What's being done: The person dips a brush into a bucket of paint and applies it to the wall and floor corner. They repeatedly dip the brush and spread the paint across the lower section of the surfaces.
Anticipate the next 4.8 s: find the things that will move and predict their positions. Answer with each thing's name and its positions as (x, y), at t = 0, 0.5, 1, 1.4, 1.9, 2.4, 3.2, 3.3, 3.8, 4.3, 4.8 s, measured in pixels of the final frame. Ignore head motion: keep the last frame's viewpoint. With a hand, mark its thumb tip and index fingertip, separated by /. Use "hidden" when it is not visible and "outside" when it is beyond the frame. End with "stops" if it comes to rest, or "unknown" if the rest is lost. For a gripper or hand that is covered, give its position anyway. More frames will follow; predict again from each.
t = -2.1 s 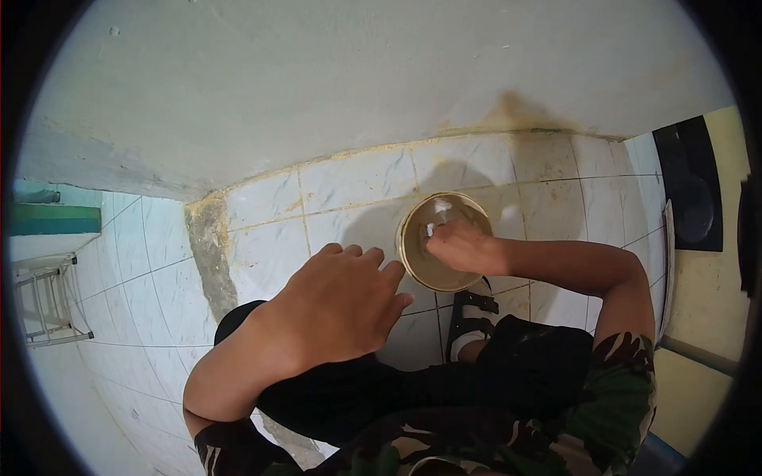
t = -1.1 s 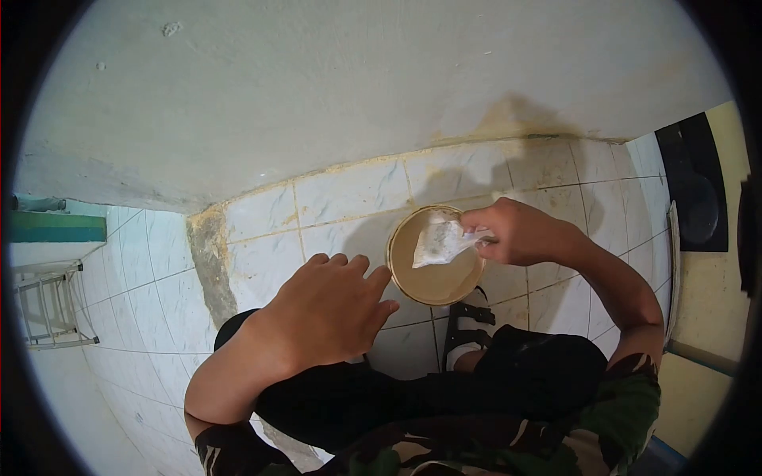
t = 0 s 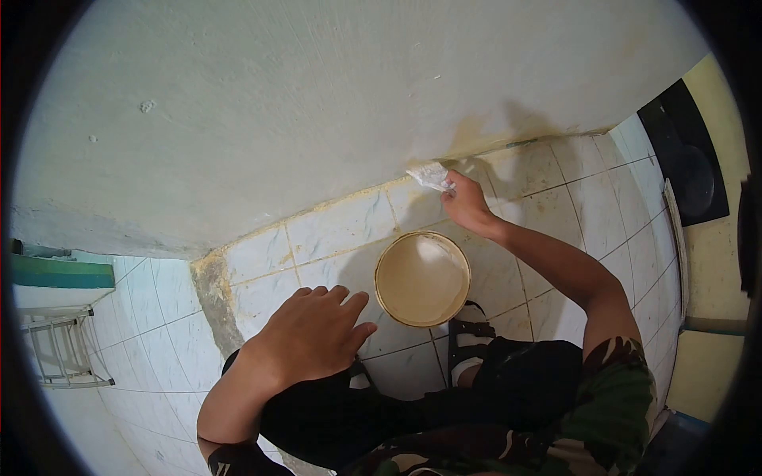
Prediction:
white paint-covered brush: (435, 178) (457, 145) (434, 186) (435, 171) (438, 182) (440, 158) (442, 164) (439, 184) (437, 161) (428, 165) (435, 176)
left hand: (369, 326)/(355, 306) (354, 310)/(345, 289) (358, 305)/(348, 285) (362, 310)/(350, 291) stops
right hand: (445, 193)/(448, 184) (474, 173)/(476, 165) (444, 189)/(435, 194) (445, 176)/(438, 179) (446, 187)/(439, 192) (454, 173)/(447, 176) (457, 177)/(448, 180) (450, 187)/(443, 192) (451, 174)/(444, 176) (442, 177)/(435, 179) (445, 182)/(439, 186)

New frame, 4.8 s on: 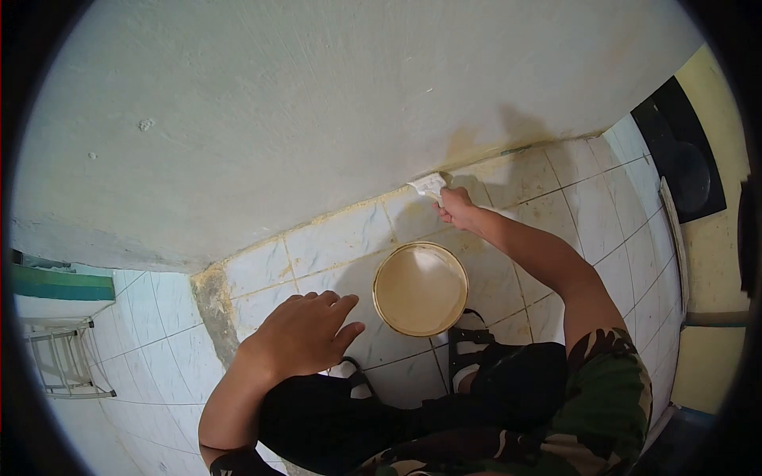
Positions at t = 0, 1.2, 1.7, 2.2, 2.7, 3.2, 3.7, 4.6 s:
white paint-covered brush: (431, 187) (460, 178) (423, 290) (408, 280) (408, 282) (435, 279) (444, 265) (429, 196)
right hand: (440, 192)/(435, 196) (480, 188)/(476, 192) (450, 289)/(441, 280) (424, 298)/(425, 296) (424, 292)/(422, 292) (474, 268)/(472, 267) (478, 253)/(473, 259) (442, 206)/(440, 216)

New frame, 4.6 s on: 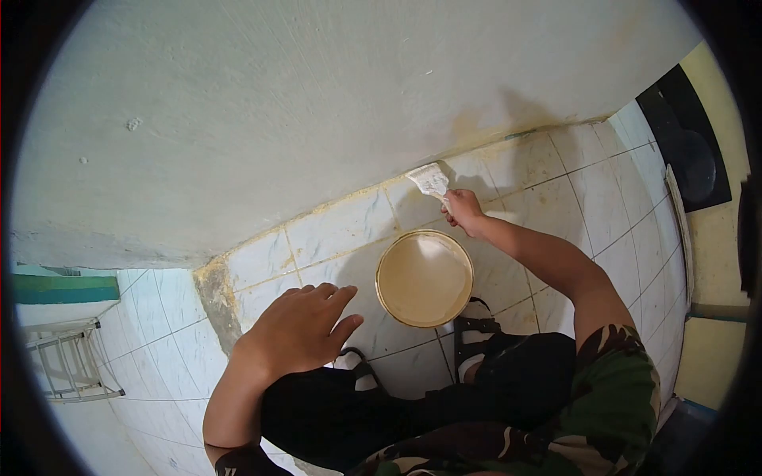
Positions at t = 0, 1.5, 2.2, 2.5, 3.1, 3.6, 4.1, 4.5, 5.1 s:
white paint-covered brush: (432, 182) (427, 182) (429, 179) (423, 181) (422, 183) (414, 178) (441, 177) (442, 169) (453, 175)
right hand: (445, 192)/(444, 203) (435, 191)/(434, 202) (438, 189)/(437, 200) (431, 189)/(430, 201) (431, 189)/(427, 201) (424, 185)/(420, 195) (452, 187)/(449, 196) (452, 175)/(449, 184) (464, 183)/(461, 194)

